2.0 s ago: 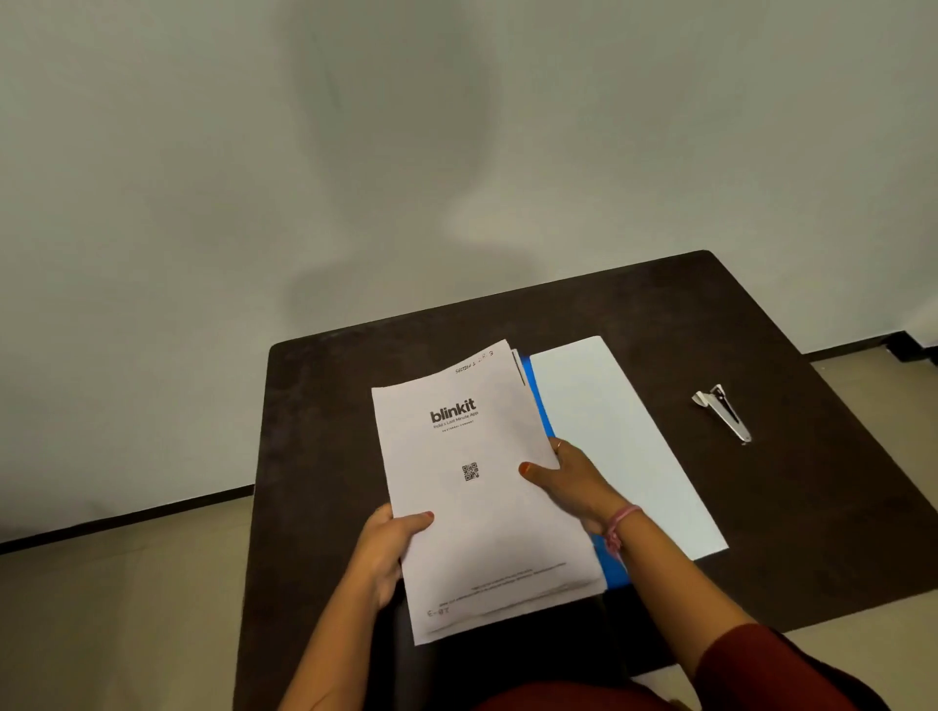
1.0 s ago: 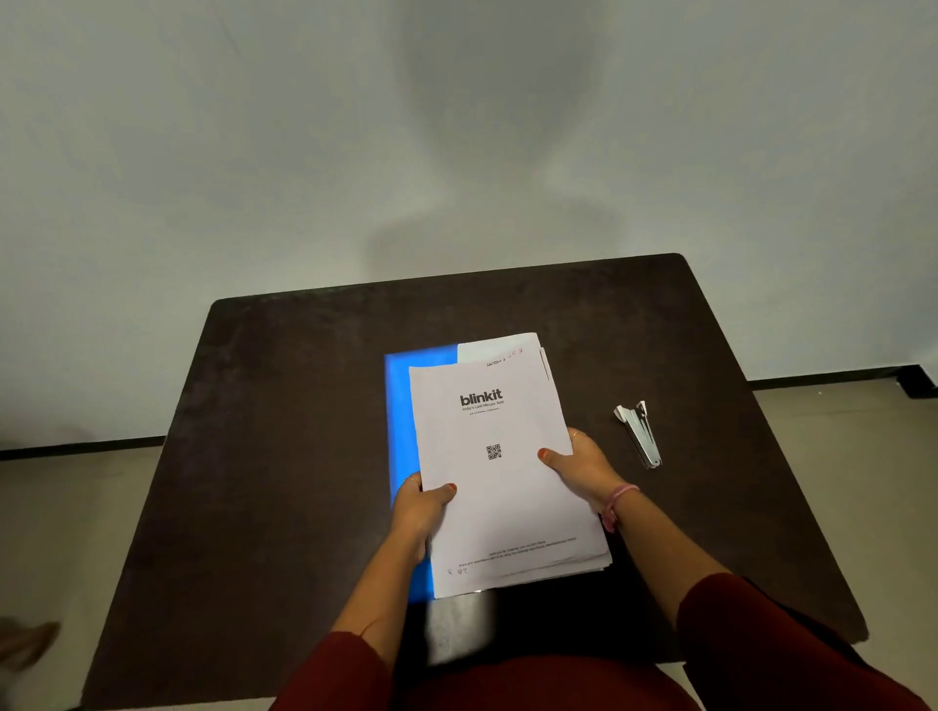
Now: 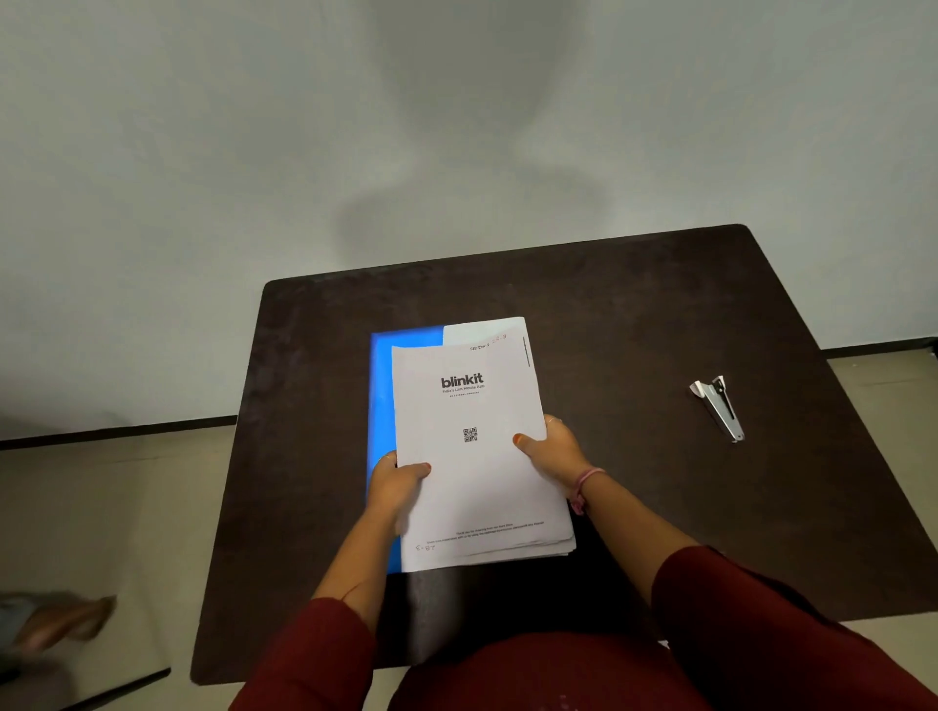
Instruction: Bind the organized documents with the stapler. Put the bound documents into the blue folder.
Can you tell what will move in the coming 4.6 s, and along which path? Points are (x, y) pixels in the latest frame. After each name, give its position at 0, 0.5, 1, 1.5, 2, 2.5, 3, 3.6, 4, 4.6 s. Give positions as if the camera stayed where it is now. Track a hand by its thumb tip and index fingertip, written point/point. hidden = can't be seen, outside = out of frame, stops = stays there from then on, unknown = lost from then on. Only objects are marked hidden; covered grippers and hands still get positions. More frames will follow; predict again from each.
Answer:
blinkit document packet: (473, 447) (528, 435) (622, 427) (650, 421) (637, 422) (631, 424) (634, 422) (651, 417) stops
blue folder with white flap: (384, 425) (384, 425) (384, 425) (384, 425) (384, 425) (384, 425) (384, 425) (384, 425) (462, 438) (468, 441)
left hand: (425, 470)/(422, 458) (481, 453)/(480, 441) (586, 442)/(582, 431) (619, 438)/(611, 425) (604, 441)/(604, 428) (586, 458)/(572, 436) (580, 466)/(593, 452) (442, 467)/(433, 439) (441, 471)/(422, 418) (447, 493)/(434, 420)
right hand: (515, 437)/(518, 425) (575, 424)/(575, 410) (674, 416)/(676, 394) (704, 407)/(708, 382) (689, 413)/(700, 389) (689, 421)/(705, 395) (692, 418)/(715, 394) (553, 425)/(563, 391) (453, 431)/(475, 393) (452, 441)/(467, 404)

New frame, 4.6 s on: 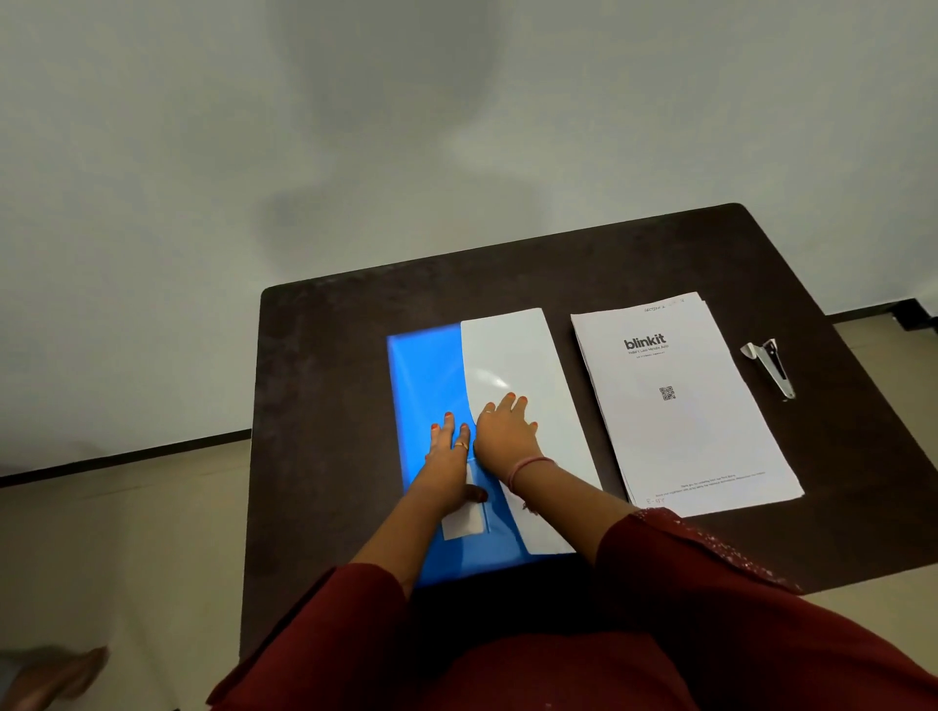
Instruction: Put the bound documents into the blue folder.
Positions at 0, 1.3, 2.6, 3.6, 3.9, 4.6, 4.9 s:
blinkit document packet: (674, 402) (674, 402) (674, 402) (698, 388) (698, 388) (760, 341) (692, 375)
blue folder with white flap: (484, 437) (479, 439) (531, 431) stops
left hand: (487, 491)/(462, 418) (485, 493)/(479, 419) (658, 460)/(617, 408) (661, 472)/(617, 412) (664, 473)/(617, 413) (660, 484)/(640, 408) (617, 455)/(608, 393)
right hand: (485, 438)/(495, 399) (516, 408)/(520, 423) (676, 393)/(678, 398) (721, 394)/(730, 410) (737, 393)/(730, 388) (846, 343)/(842, 336) (769, 384)/(762, 382)

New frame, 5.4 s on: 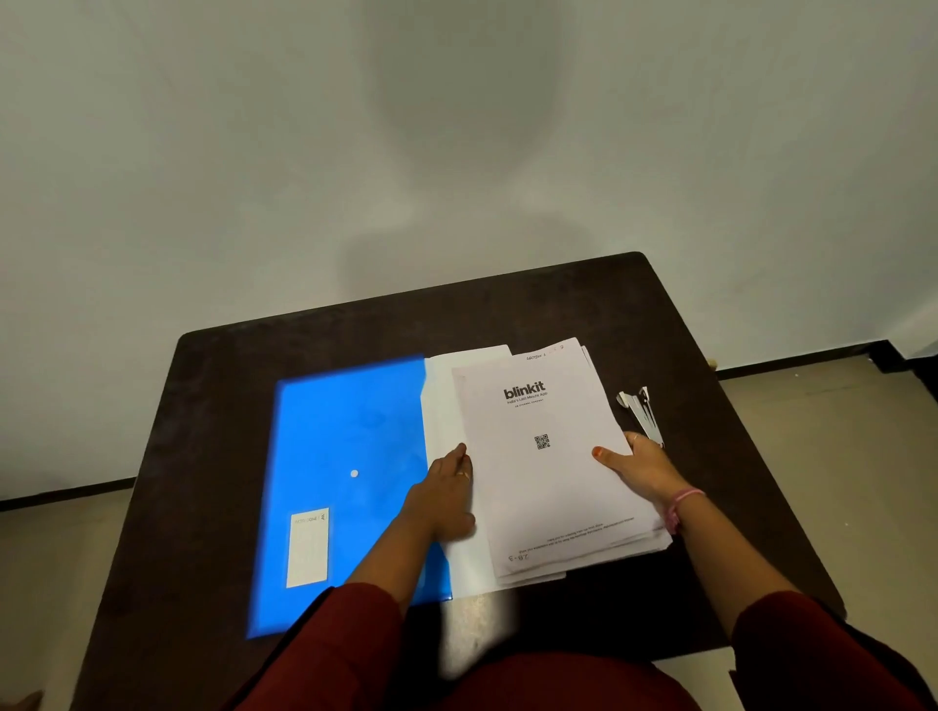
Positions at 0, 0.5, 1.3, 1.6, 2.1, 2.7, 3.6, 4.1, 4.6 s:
blinkit document packet: (548, 454) (547, 454) (548, 454) (549, 452) (548, 449) (527, 447) (544, 451) (517, 454) (456, 456)
left hand: (470, 514)/(463, 448) (461, 486)/(465, 473) (475, 395)/(455, 390) (485, 393)/(482, 392) (470, 394)/(462, 386) (440, 395)/(441, 387) (433, 507)/(382, 484) (418, 510)/(408, 487) (428, 527)/(406, 477)
right hand: (596, 448)/(599, 444) (619, 458)/(632, 444) (578, 440)/(599, 406) (580, 438)/(599, 406) (581, 413)/(612, 381) (591, 465)/(592, 443) (595, 469)/(604, 451) (571, 457)/(580, 422) (496, 470)/(515, 418)

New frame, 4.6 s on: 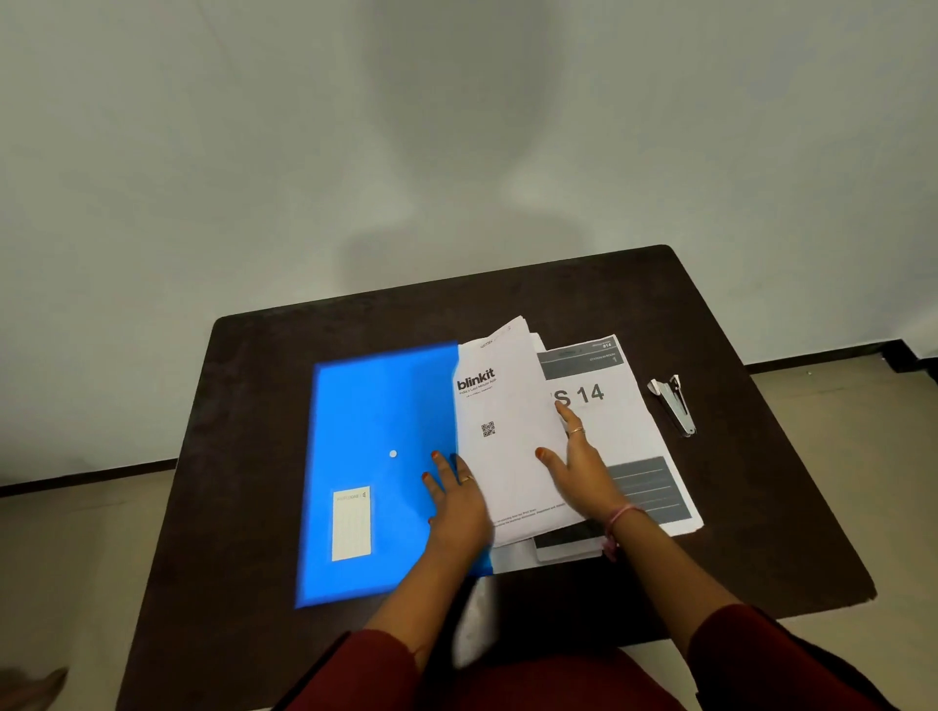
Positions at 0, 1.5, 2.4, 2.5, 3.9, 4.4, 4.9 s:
blinkit document packet: (497, 437) (423, 459) (384, 463) stops
WS 14 document packet: (613, 437) (613, 437) (613, 437) (613, 437) (583, 445) (586, 444) (582, 429)
left hand: (468, 505)/(445, 458) (491, 507)/(454, 452) (491, 520)/(458, 452) (493, 517)/(462, 452) (521, 426)/(505, 415) (526, 400)/(513, 399) (515, 391)/(510, 386)
right hand: (537, 451)/(555, 401) (498, 467)/(496, 449) (462, 465)/(460, 462) (474, 464)/(471, 449) (644, 409)/(647, 403) (644, 416)/(651, 397) (624, 400)/(639, 372)

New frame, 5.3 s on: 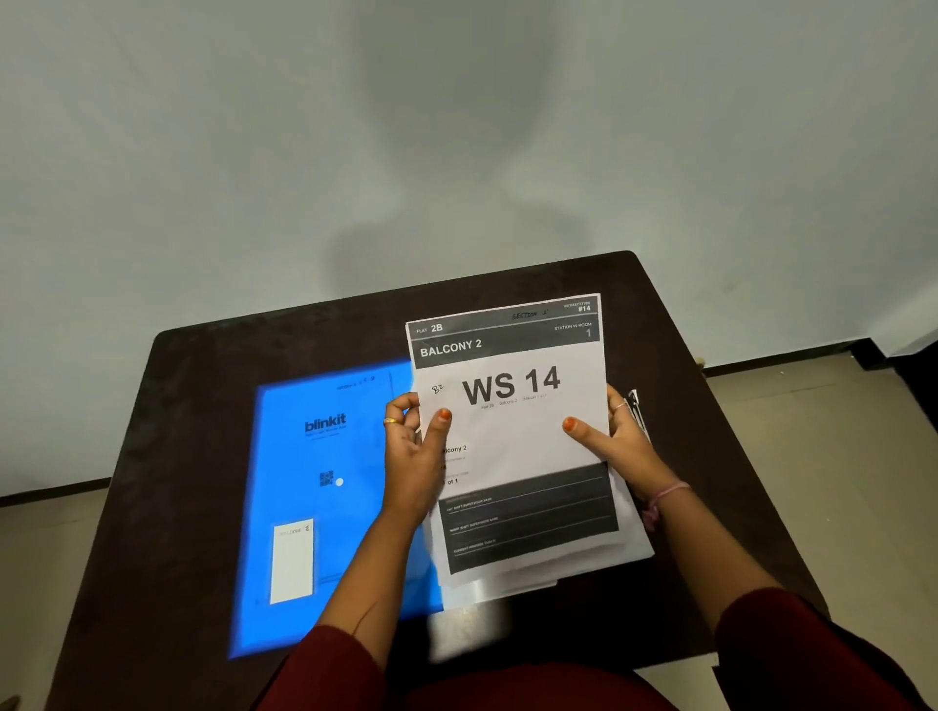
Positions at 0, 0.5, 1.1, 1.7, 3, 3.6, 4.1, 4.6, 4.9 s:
WS 14 document packet: (519, 437) (473, 458) (527, 468) (511, 471) (433, 444) (442, 452) (424, 457) (343, 481) (335, 479)
left hand: (449, 409)/(426, 397) (395, 427)/(370, 401) (409, 495)/(373, 468) (393, 501)/(388, 457) (408, 516)/(390, 457) (407, 518)/(388, 458) (400, 515)/(386, 457) (416, 511)/(394, 452) (413, 509)/(393, 449)
right hand: (566, 419)/(585, 382) (551, 466)/(552, 433) (604, 488)/(604, 458) (593, 483)/(590, 450) (485, 468)/(500, 425) (511, 484)/(523, 449) (491, 500)/(504, 461) (433, 507)/(431, 466) (423, 492)/(420, 457)

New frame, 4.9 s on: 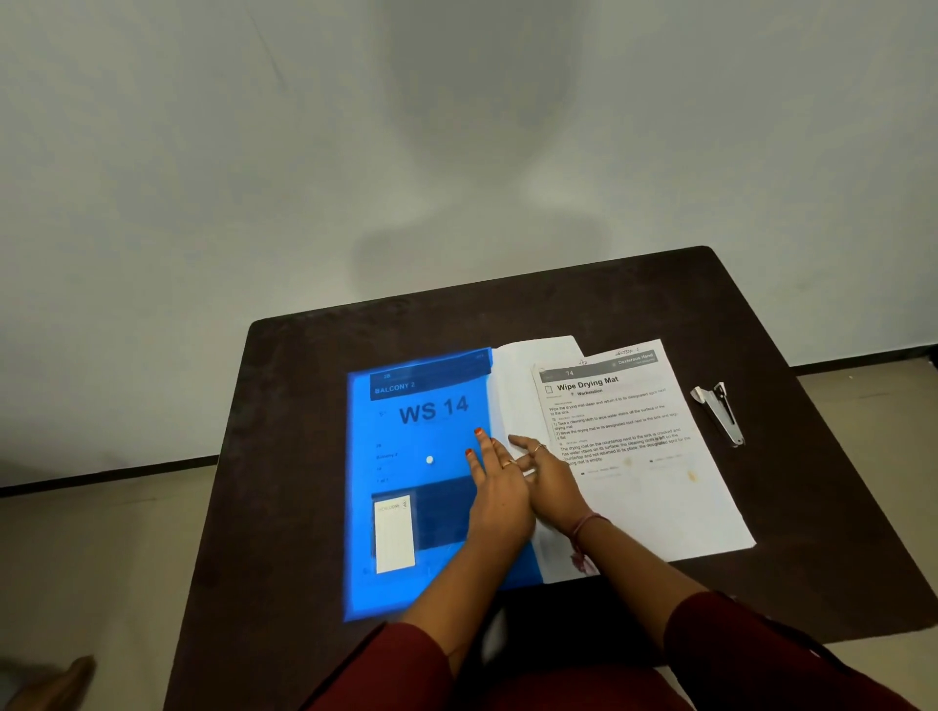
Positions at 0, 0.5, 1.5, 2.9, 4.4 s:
WS 14 document packet: (438, 457) (426, 471) stops
Wipe Drying Mat document packet: (632, 447) (632, 447) (632, 447) (688, 425) (678, 481)
left hand: (511, 488)/(489, 431) (507, 492)/(491, 433) (511, 486)/(490, 429) (586, 441)/(565, 424) (505, 493)/(492, 461)
right hand: (518, 473)/(511, 441) (510, 470)/(502, 458) (503, 464)/(498, 464) (698, 426)/(694, 419) (678, 474)/(672, 456)

